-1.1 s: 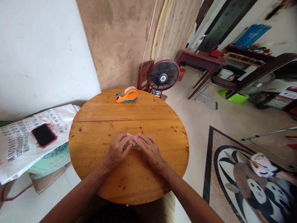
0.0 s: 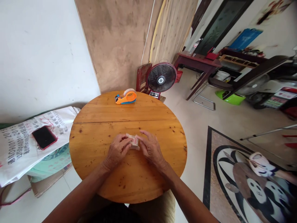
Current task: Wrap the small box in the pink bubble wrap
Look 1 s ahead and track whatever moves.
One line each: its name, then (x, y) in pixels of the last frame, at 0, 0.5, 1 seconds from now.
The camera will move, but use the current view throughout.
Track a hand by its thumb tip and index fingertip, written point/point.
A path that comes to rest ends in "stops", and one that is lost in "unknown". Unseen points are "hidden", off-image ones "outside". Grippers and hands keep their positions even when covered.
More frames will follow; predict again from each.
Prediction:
right hand: (143, 141)/(136, 137) (139, 137)/(137, 130) (135, 130)/(132, 126)

